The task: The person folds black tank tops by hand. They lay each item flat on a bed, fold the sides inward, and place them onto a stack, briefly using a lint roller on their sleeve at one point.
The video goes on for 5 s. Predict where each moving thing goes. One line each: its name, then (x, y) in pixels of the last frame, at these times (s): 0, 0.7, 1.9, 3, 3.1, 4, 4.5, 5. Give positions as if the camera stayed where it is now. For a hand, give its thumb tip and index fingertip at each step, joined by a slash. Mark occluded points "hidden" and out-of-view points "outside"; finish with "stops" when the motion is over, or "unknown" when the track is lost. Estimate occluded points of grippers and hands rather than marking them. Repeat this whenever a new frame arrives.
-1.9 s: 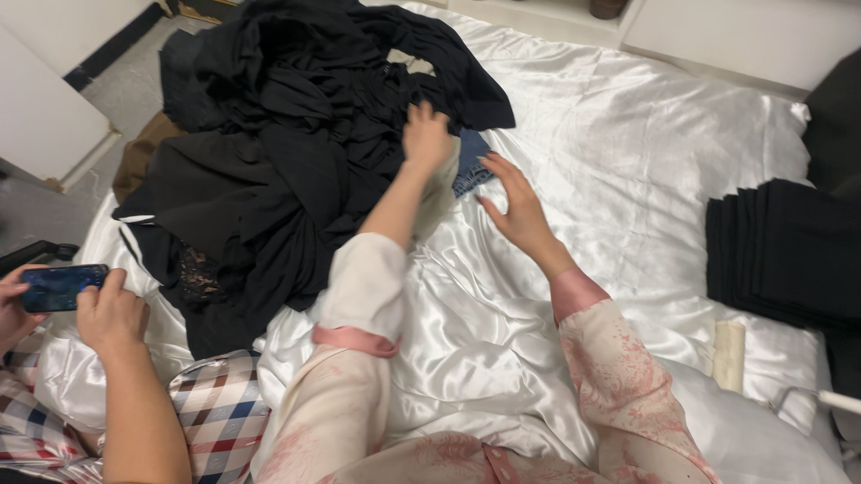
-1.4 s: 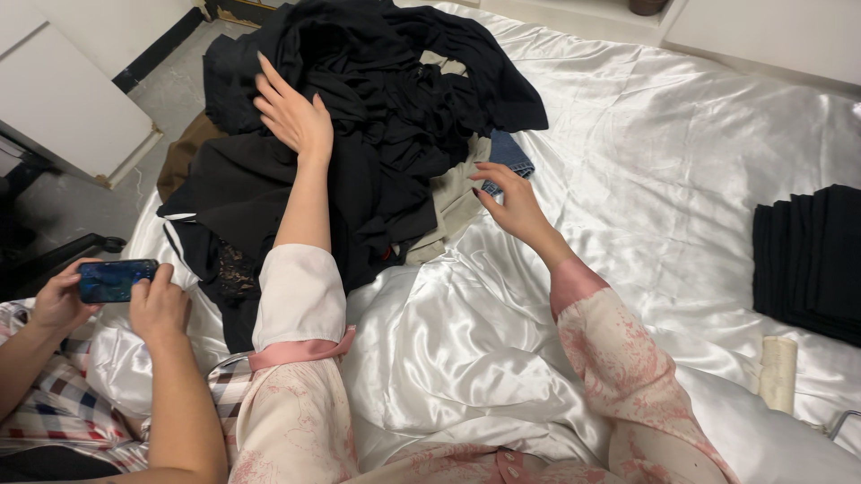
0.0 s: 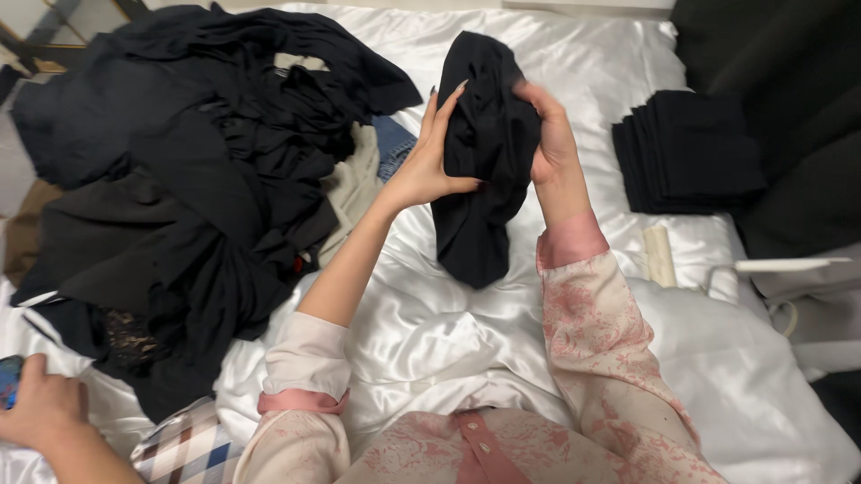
black tank top: (484, 155) (521, 203) (522, 203) (503, 145) (509, 146) (510, 193) (521, 144) (515, 123)
left hand: (473, 181)/(460, 87) (434, 206)/(450, 196) (456, 227)/(458, 224) (353, 73)/(353, 62) (356, 73)/(353, 63) (505, 120)/(511, 100) (360, 77)/(374, 60) (331, 51)/(350, 36)
right hand: (524, 82)/(498, 70) (563, 203)/(576, 194) (573, 215)/(578, 208) (729, 122)/(716, 108) (745, 104)/(739, 80) (610, 113)/(605, 99) (728, 101)/(705, 78) (734, 89)/(720, 72)

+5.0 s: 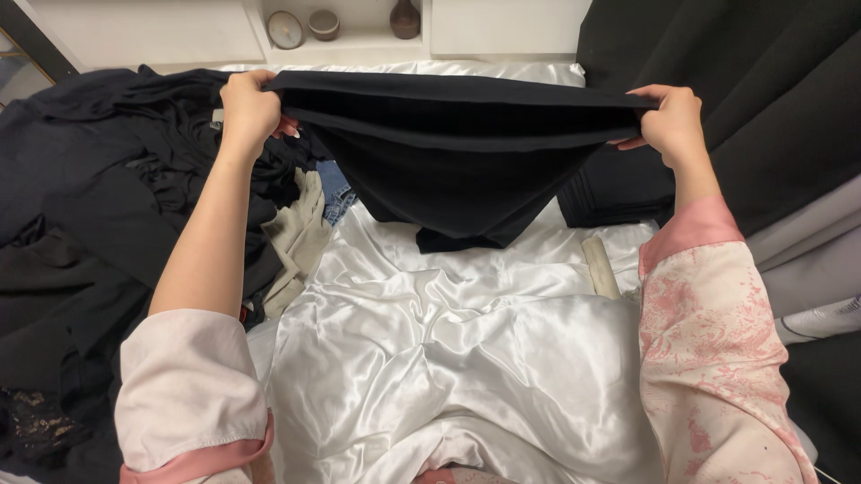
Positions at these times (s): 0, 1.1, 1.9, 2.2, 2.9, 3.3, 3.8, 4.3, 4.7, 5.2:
black tank top: (455, 155) (446, 126) (439, 149) (440, 176) (444, 179) (442, 173) (443, 159) (438, 182) (438, 186) (443, 188)
left hand: (269, 99)/(287, 85) (304, 9)/outside (331, 186)/(336, 177) (375, 242)/(381, 228) (428, 403)/(446, 415) (399, 286)/(415, 246) (355, 224)/(351, 212) (333, 262)/(326, 243) (348, 265)/(339, 266) (366, 278)/(347, 252)
right hand: (637, 112)/(623, 99) (606, 46)/(584, 32) (550, 209)/(533, 199) (497, 255)/(492, 243) (482, 401)/(462, 418) (498, 277)/(484, 242) (546, 193)/(544, 190) (535, 232)/(538, 237) (508, 249)/(518, 249) (536, 243)/(546, 246)

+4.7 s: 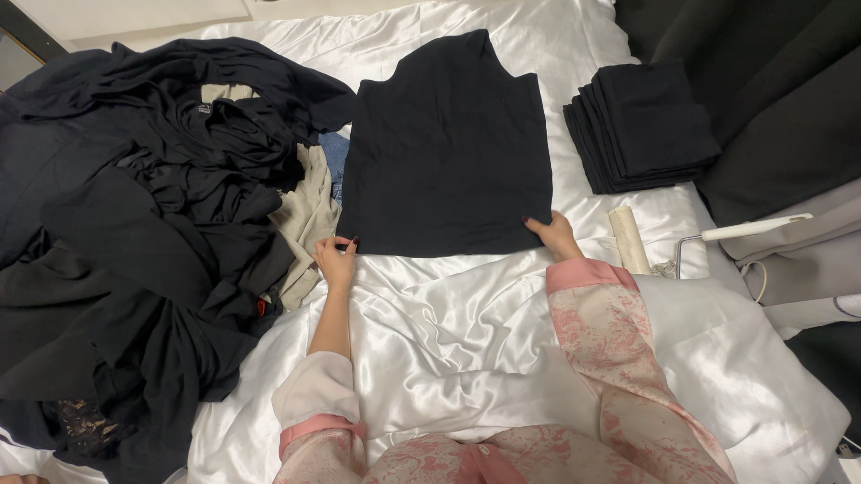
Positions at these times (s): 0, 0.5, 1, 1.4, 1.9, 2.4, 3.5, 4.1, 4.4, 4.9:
black tank top: (447, 155) (453, 158) (452, 158) (456, 158) (469, 163) (481, 173) (467, 231) outside (462, 54) (464, 147)
left hand: (356, 242)/(347, 243) (375, 255)/(353, 229) (367, 257)/(369, 235) (364, 234)/(365, 230) (353, 220)/(349, 212) (394, 226)/(393, 227) (335, 222)/(347, 220) outside (332, 152)/(350, 134) (339, 200)/(352, 185)
right hand: (525, 219)/(535, 218) (555, 212)/(566, 214) (534, 251)/(534, 241) (539, 206)/(553, 199) (585, 205)/(586, 191) (605, 216)/(607, 203) (593, 207)/(571, 203) outside (604, 153)/(581, 133) (595, 186)/(577, 169)

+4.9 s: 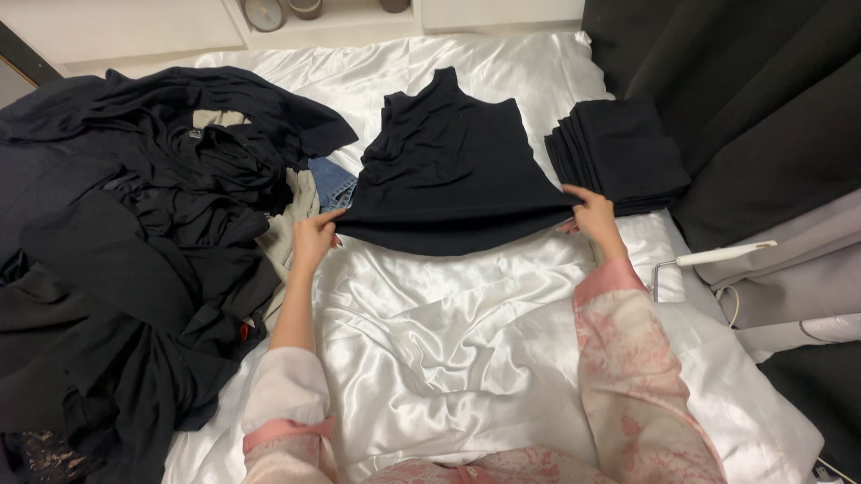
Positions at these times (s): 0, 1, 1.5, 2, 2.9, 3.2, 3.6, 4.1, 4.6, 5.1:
black tank top: (452, 172) (439, 81) (453, 72) (442, 173) (446, 240) (445, 240) (434, 186) (433, 189) (441, 171) (459, 157)
left hand: (330, 223)/(343, 209) outside/(263, 9) (259, 85)/(288, 82) (321, 244)/(336, 235) (307, 305)/(312, 296) (316, 276)/(318, 271) (315, 144)/(307, 134) (344, 222)/(337, 232) (310, 153)/(310, 159) (293, 89)/(258, 47)
right hand: (578, 210)/(560, 193) (629, 8)/(609, 1) (648, 73)/(629, 55) (564, 231)/(553, 218) (602, 295)/(591, 292) (586, 262)/(581, 262) (547, 135)/(548, 123) (535, 199)/(543, 213) (569, 148)/(572, 156) (628, 72)/(634, 52)

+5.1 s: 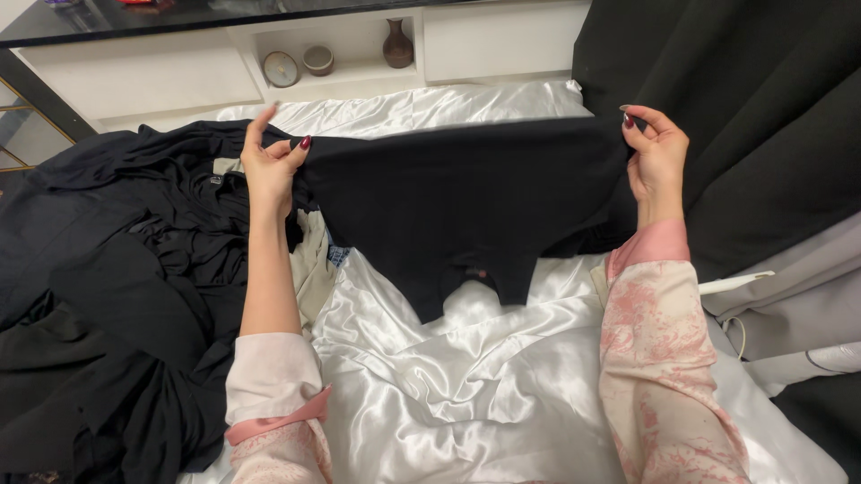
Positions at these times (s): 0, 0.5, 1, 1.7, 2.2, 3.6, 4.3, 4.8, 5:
black tank top: (464, 202) (465, 174) (464, 198) (464, 204) (465, 224) (464, 166) (457, 191) (451, 255) (459, 266)
left hand: (312, 143)/(283, 107) (327, 157)/(308, 121) (326, 153)/(317, 136) (327, 180)/(322, 163) (340, 188)/(332, 179) (303, 124)/(294, 104) (278, 142)/(273, 139) (333, 204)/(330, 196) (374, 218)/(363, 201)
right hand: (617, 124)/(621, 106) (618, 115)/(623, 98) (597, 138)/(604, 109) (586, 135)/(593, 117) (588, 142)/(592, 138) (628, 90)/(634, 75) (633, 120)/(640, 122) (561, 188)/(571, 189) (527, 197)/(534, 192)

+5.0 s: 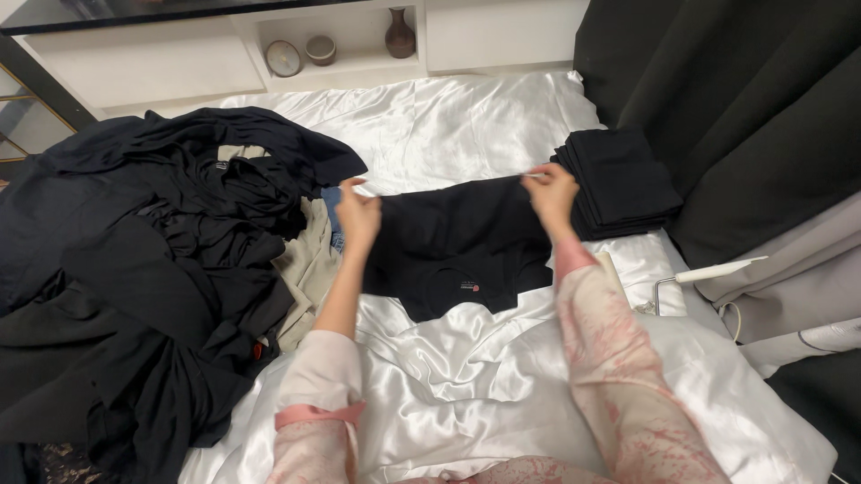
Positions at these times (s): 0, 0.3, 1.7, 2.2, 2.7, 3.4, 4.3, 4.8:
black tank top: (457, 246) (456, 257) (476, 222) (465, 222) (455, 136) (448, 226) (468, 244) (458, 215)
left hand: (373, 199)/(362, 182) (440, 189)/(427, 165) (409, 189)/(387, 178) (395, 190)/(370, 186) (385, 150)/(380, 155) (419, 269)/(405, 257) (406, 259)/(396, 262) (390, 217)/(380, 211)
right hand: (525, 179)/(532, 174) (461, 182)/(462, 179) (535, 145)/(540, 139) (543, 150)/(542, 141) (539, 119)/(538, 123) (492, 259)/(502, 262) (497, 270)/(502, 273) (506, 211)/(511, 189)

